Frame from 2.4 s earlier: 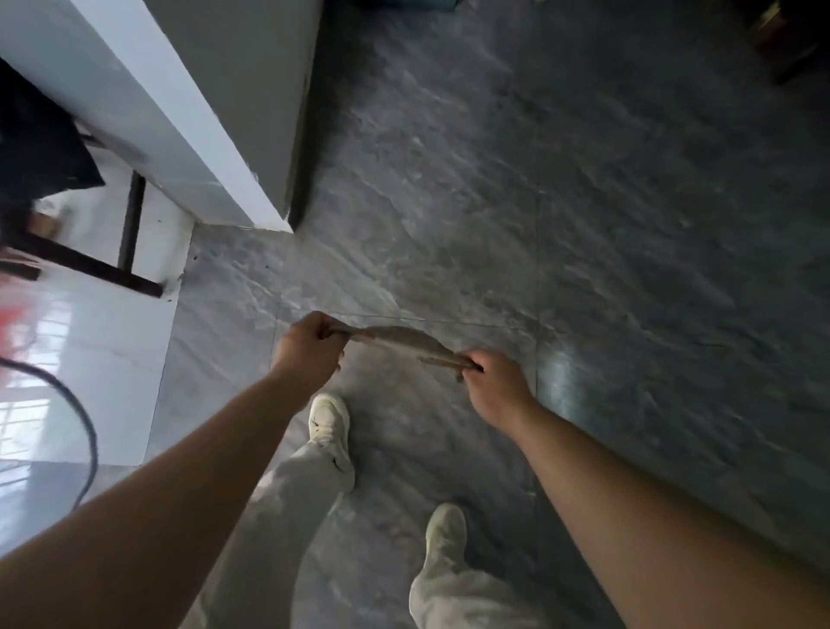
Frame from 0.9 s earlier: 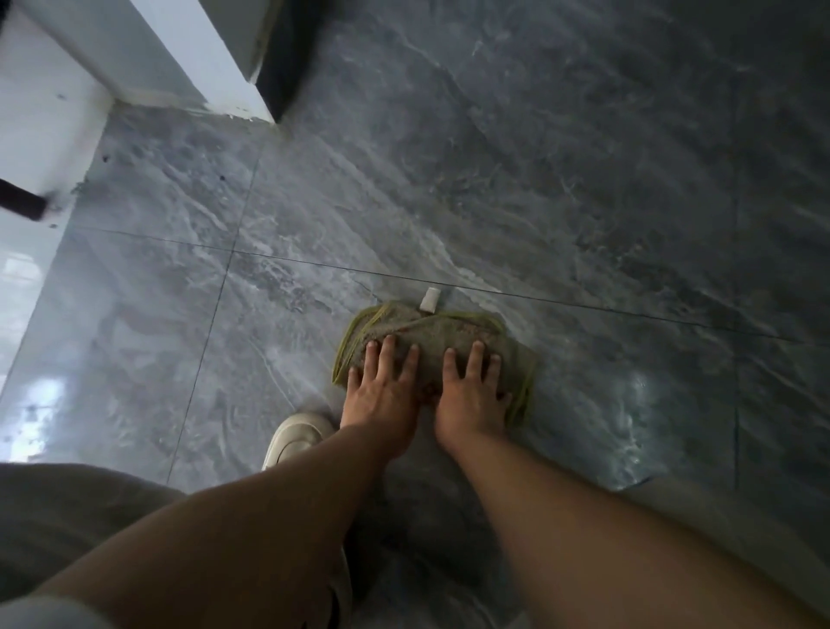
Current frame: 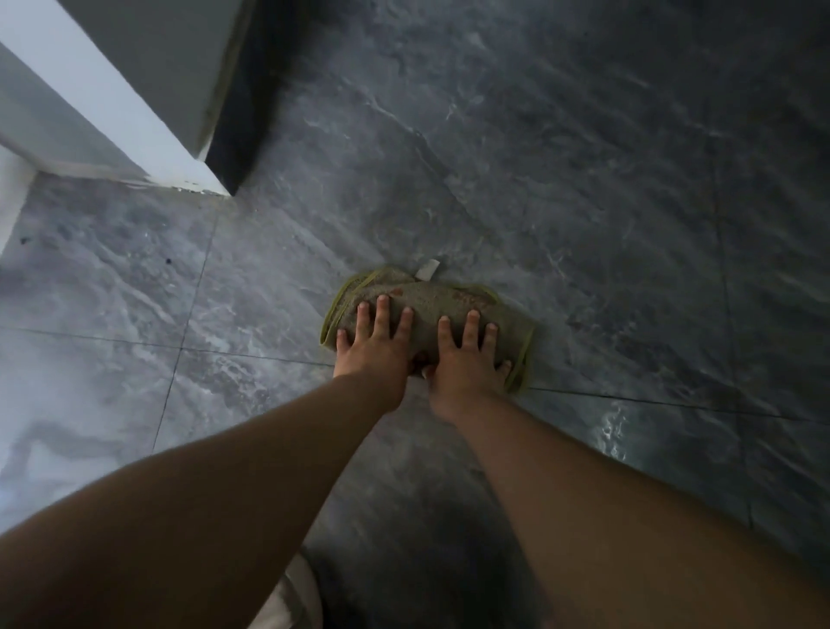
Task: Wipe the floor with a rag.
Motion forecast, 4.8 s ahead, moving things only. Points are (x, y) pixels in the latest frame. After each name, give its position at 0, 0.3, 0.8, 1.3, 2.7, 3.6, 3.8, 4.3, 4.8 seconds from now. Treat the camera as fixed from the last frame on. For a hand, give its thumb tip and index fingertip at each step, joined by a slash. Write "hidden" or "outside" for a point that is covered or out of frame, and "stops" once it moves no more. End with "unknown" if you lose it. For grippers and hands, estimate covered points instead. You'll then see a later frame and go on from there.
olive green rag: (427, 324) (426, 279) (427, 276) (443, 438) (563, 411) (585, 330) (530, 365) (469, 378) (461, 289)
left hand: (412, 360)/(404, 302) (414, 316)/(407, 261) (419, 315)/(407, 263) (433, 473)/(423, 413) (530, 463)/(558, 398) (570, 377)/(567, 324) (514, 405)/(511, 354) (453, 422)/(424, 370) (447, 320)/(417, 278)
right hand: (428, 363)/(446, 312) (426, 317)/(444, 269) (429, 320)/(441, 274) (439, 472)/(463, 434) (543, 424)/(590, 391) (555, 343)/(599, 314) (507, 384)/(543, 346) (464, 413)/(475, 363) (453, 323)/(463, 276)

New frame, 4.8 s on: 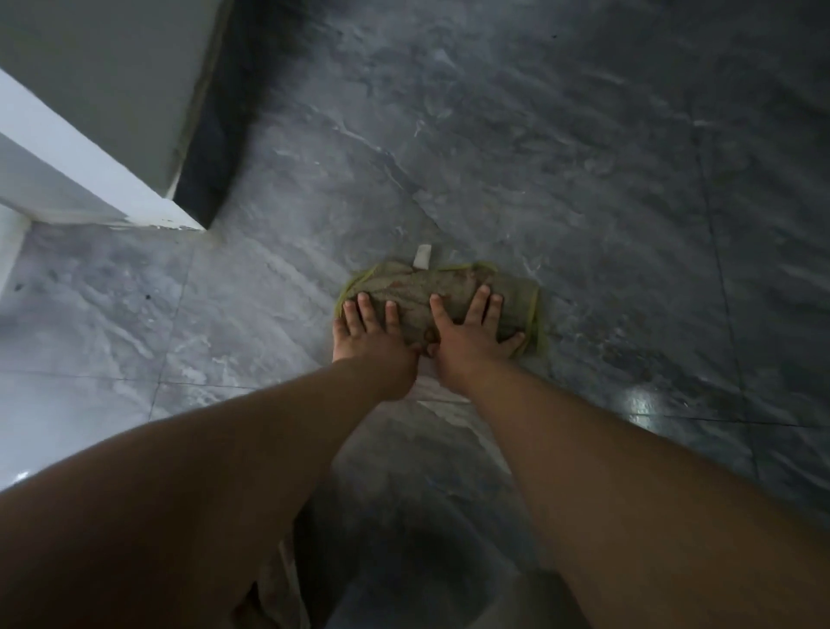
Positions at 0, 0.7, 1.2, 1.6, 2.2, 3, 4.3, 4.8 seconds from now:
olive green rag: (432, 306) (415, 191) (436, 172) (479, 198) (538, 182) (550, 57) (498, 99) (422, 147)
left hand: (418, 338)/(388, 297) (402, 206)/(378, 184) (418, 187)/(405, 152) (462, 203)/(456, 172) (526, 188)/(506, 156) (537, 80)/(515, 49) (484, 129)/(464, 89) (411, 183)/(387, 140)
right hand: (426, 341)/(434, 292) (412, 217)/(423, 182) (420, 187)/(445, 159) (469, 207)/(500, 193) (528, 190)/(557, 171) (541, 76)/(556, 46) (488, 131)/(505, 88) (411, 177)/(430, 142)

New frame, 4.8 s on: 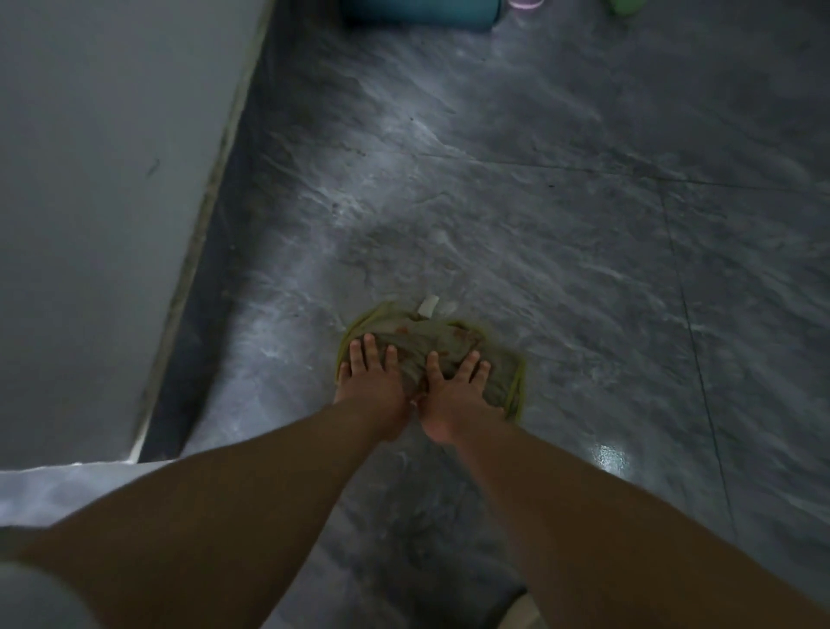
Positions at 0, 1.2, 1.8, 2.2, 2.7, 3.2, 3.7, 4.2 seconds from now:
olive green rag: (425, 357) (430, 222) (437, 183) (459, 259) (489, 453) (448, 570) outside outside
left hand: (413, 397)/(387, 341) (412, 257)/(396, 210) (426, 213)/(402, 171) (449, 297)/(427, 251) (427, 525)/(447, 449) outside/(402, 571) outside outside
right hand: (414, 398)/(433, 349) (426, 254)/(430, 214) (423, 214)/(428, 178) (463, 300)/(452, 254) (500, 518)/(494, 449) outside/(460, 563) outside outside

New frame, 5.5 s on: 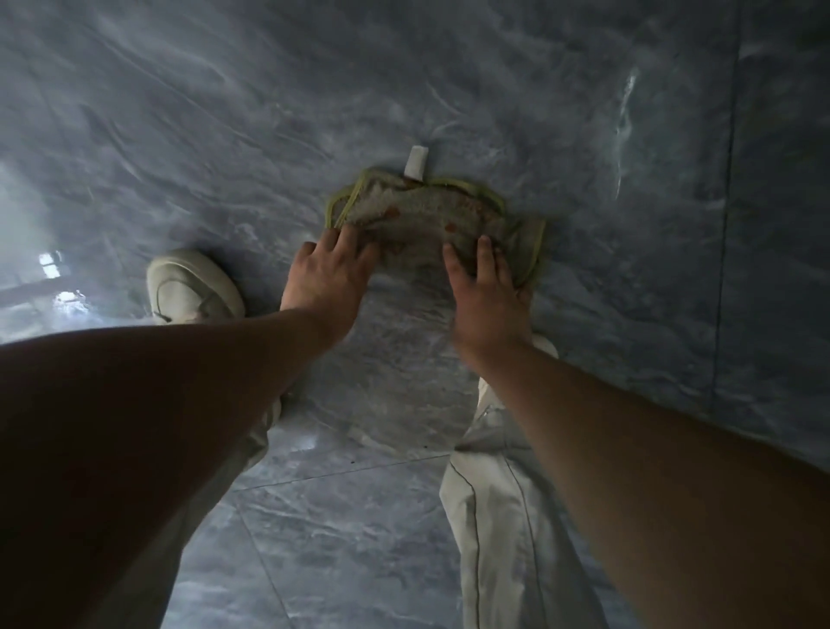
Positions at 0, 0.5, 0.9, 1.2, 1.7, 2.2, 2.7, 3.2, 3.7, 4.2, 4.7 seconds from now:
olive green rag: (428, 227) (426, 261) (432, 302) hidden hidden hidden hidden hidden hidden hidden outside
left hand: (352, 290)/(366, 254) (360, 281)/(372, 265) (424, 359)/(487, 337) unknown
right hand: (462, 312)/(453, 239) (448, 327)/(450, 276) (450, 323)/(459, 290) unknown

